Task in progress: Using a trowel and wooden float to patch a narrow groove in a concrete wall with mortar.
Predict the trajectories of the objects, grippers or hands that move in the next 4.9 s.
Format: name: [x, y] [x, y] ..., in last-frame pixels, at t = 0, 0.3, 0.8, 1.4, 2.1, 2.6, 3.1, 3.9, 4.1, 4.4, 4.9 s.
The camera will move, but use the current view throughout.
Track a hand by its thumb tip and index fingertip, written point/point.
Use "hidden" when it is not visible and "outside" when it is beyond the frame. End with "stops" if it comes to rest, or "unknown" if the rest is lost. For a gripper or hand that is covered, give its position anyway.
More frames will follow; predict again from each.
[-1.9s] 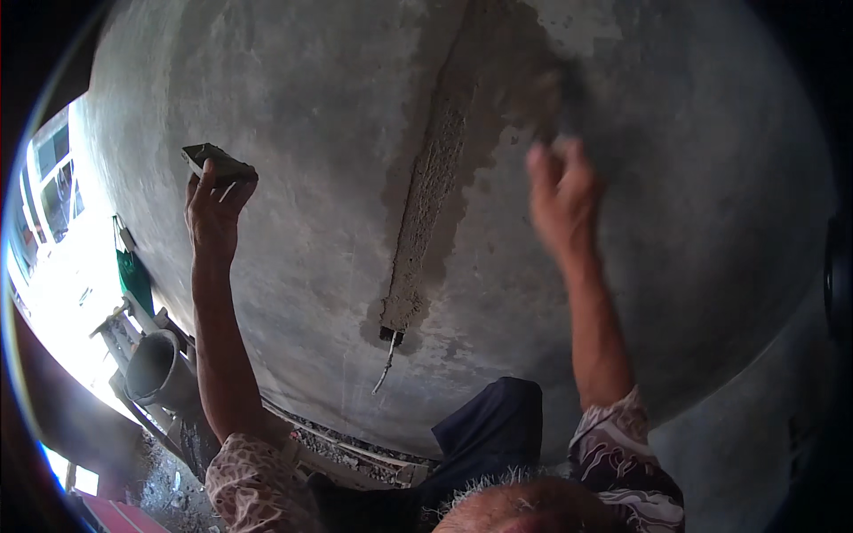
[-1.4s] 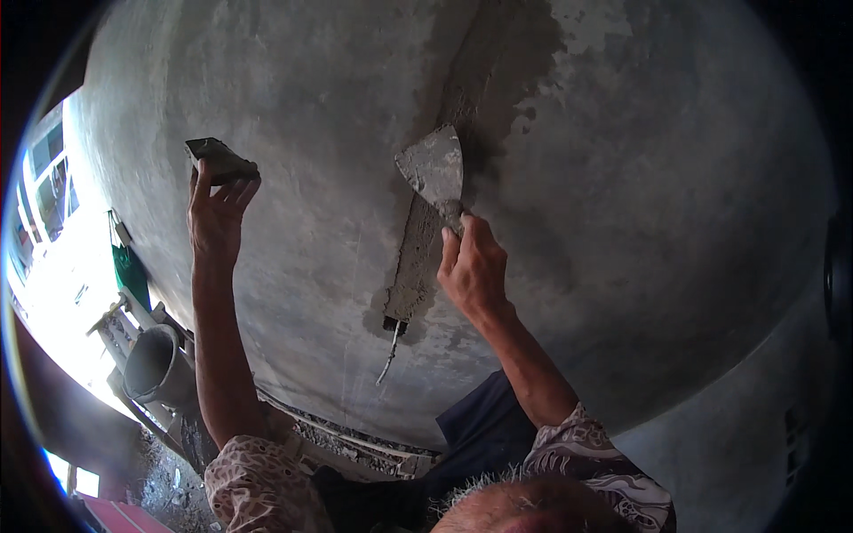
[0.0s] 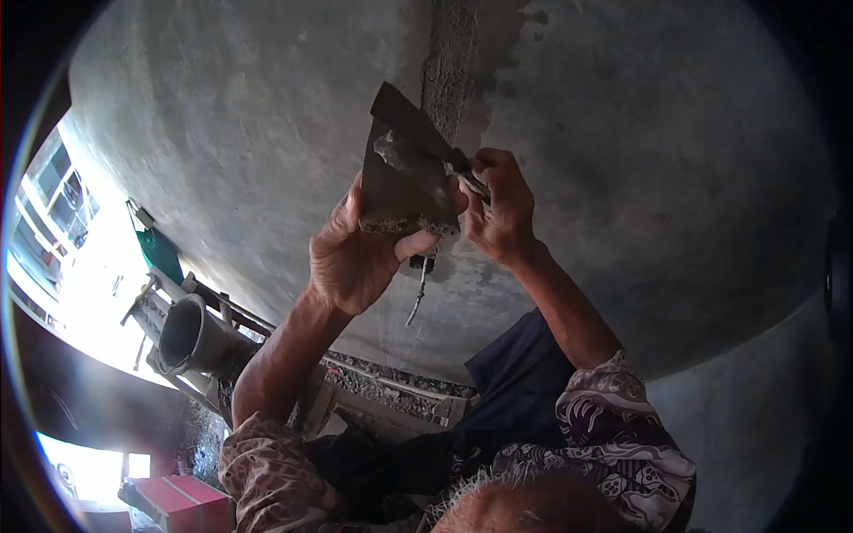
small wooden float board: [404, 184] [387, 172] [368, 141] [391, 142] [376, 137] [344, 124] [342, 124] [336, 114] [346, 112] stops
metal trowel: [426, 136] [472, 181] [479, 208] [455, 139] outside outside outside [596, 2] outside outside hidden
left hand: [348, 181]/[402, 158] [344, 186]/[388, 153] [362, 173]/[353, 119] [386, 167]/[373, 118] [368, 162]/[364, 119] [338, 147]/[334, 105] [335, 144]/[337, 104] [307, 129]/[328, 92] [319, 129]/[339, 89] [333, 136]/[338, 97] [325, 134]/[334, 88]
right hand: [465, 177]/[474, 164] [523, 209]/[525, 201] [537, 256]/[543, 250] [518, 184]/[532, 171] outside outside outside [619, 31]/[625, 50] outside outside unknown

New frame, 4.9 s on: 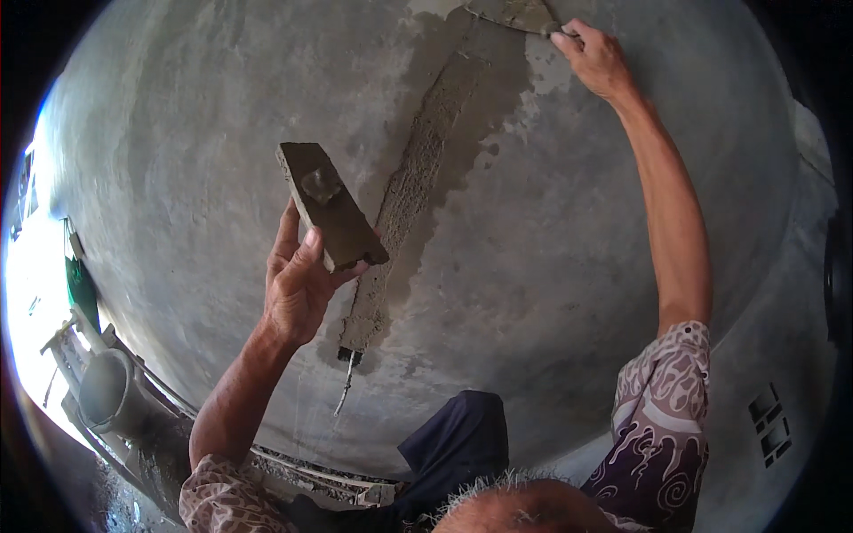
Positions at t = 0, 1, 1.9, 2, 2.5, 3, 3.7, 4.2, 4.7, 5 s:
small wooden float board: [332, 207] [319, 214] [351, 219] [346, 215] [323, 206] [322, 203] [315, 195] [316, 198] [303, 198] [299, 203]
metal trowel: [524, 16] [404, 249] [450, 143] [452, 97] [534, 88] [441, 95] [539, 48] [495, 43] [444, 101] [449, 144]
left hand: [315, 224]/[315, 180] [336, 243]/[311, 186] [357, 236]/[348, 193] [350, 231]/[343, 190] [323, 220]/[320, 181] [320, 216]/[314, 176] [313, 210]/[308, 171] [315, 213]/[306, 172] [301, 210]/[297, 174] [296, 215]/[291, 176]
right hand: [555, 30]/[565, 33] [456, 268]/[463, 285] [479, 185]/[492, 183] [496, 141]/[507, 145] [567, 106]/[574, 120] [491, 82]/[499, 79] [571, 75]/[584, 89] [506, 14]/[498, 31] [437, 132]/[434, 150] [446, 174]/[449, 191]

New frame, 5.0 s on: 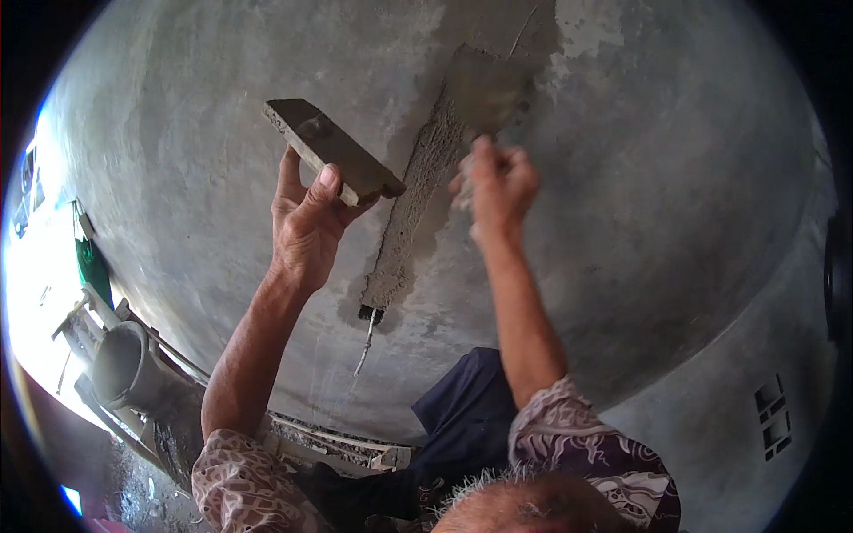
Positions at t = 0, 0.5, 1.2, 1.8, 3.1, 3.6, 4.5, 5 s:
small wooden float board: [333, 151] [358, 161] [402, 214] [370, 188] [417, 217] [418, 206] [367, 172] [366, 174]
metal trowel: [488, 99] [558, 71] [428, 171] [491, 207] [470, 193] [493, 104] [484, 104] [522, 58]
left hand: [332, 161]/[323, 126] [350, 174]/[350, 135] [352, 206]/[403, 197] [322, 197]/[383, 180] [397, 239]/[416, 187] [397, 230]/[417, 179] [341, 184]/[356, 150] [345, 183]/[356, 149]
right hand: [484, 128]/[486, 146] [564, 94]/[565, 110] [473, 200]/[467, 218] [512, 271]/[511, 262] [512, 240]/[519, 229] [551, 133]/[549, 131] [550, 102]/[539, 86] [577, 57]/[565, 46]

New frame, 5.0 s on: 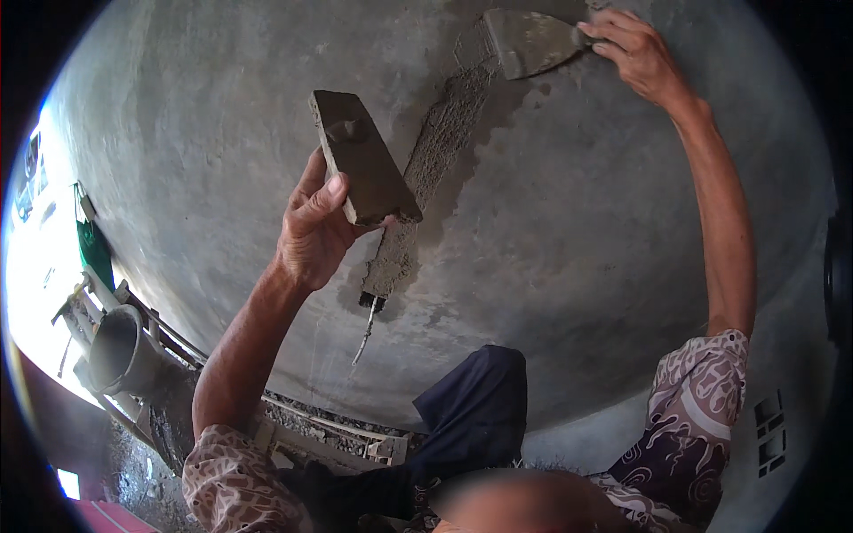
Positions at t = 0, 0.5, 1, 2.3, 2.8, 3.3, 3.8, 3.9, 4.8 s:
small wooden float board: [363, 159] [352, 148] [317, 143] [406, 203] [376, 179] [384, 178] [413, 205] [399, 194] [343, 154]
metal trowel: [536, 41] outside [451, 8] [443, 151] [452, 240] [431, 215] [465, 138] [489, 126] [577, 74]
left hand: [337, 169]/[353, 132] [328, 162]/[343, 122] [290, 159]/[316, 116] [332, 202]/[397, 192] [372, 216]/[362, 148] [407, 254]/[371, 147] [428, 276]/[394, 168] [414, 259]/[374, 164] [363, 191]/[322, 138]
right hand: [595, 43]/[583, 31] [570, 46]/[581, 43] [449, 49]/[470, 54] [475, 196]/[456, 208] [502, 286]/[495, 287] [481, 267]/[478, 274] [503, 201]/[505, 202] [520, 195]/[526, 189] [617, 99]/[618, 100]

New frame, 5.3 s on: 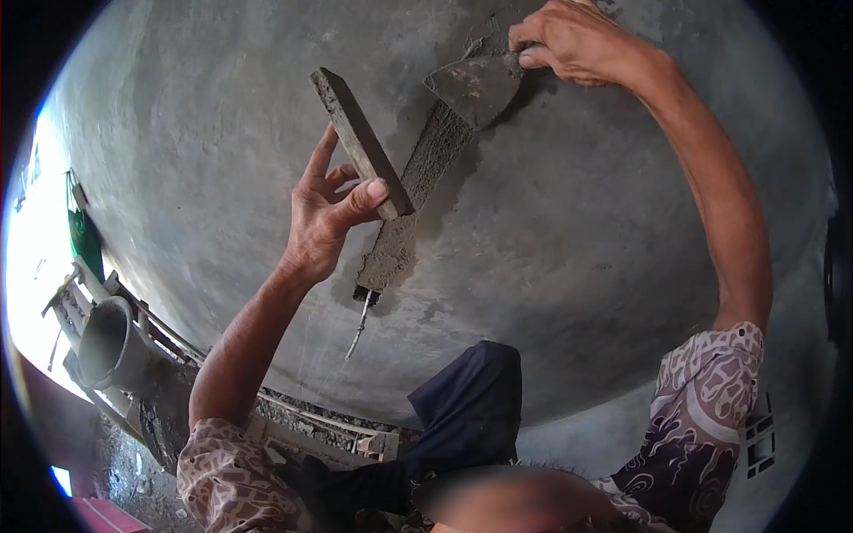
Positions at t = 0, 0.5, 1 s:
metal trowel: [482, 84] [547, 22] [642, 22]
right hand: [530, 63]/[531, 56] outside [667, 43]/[666, 57]

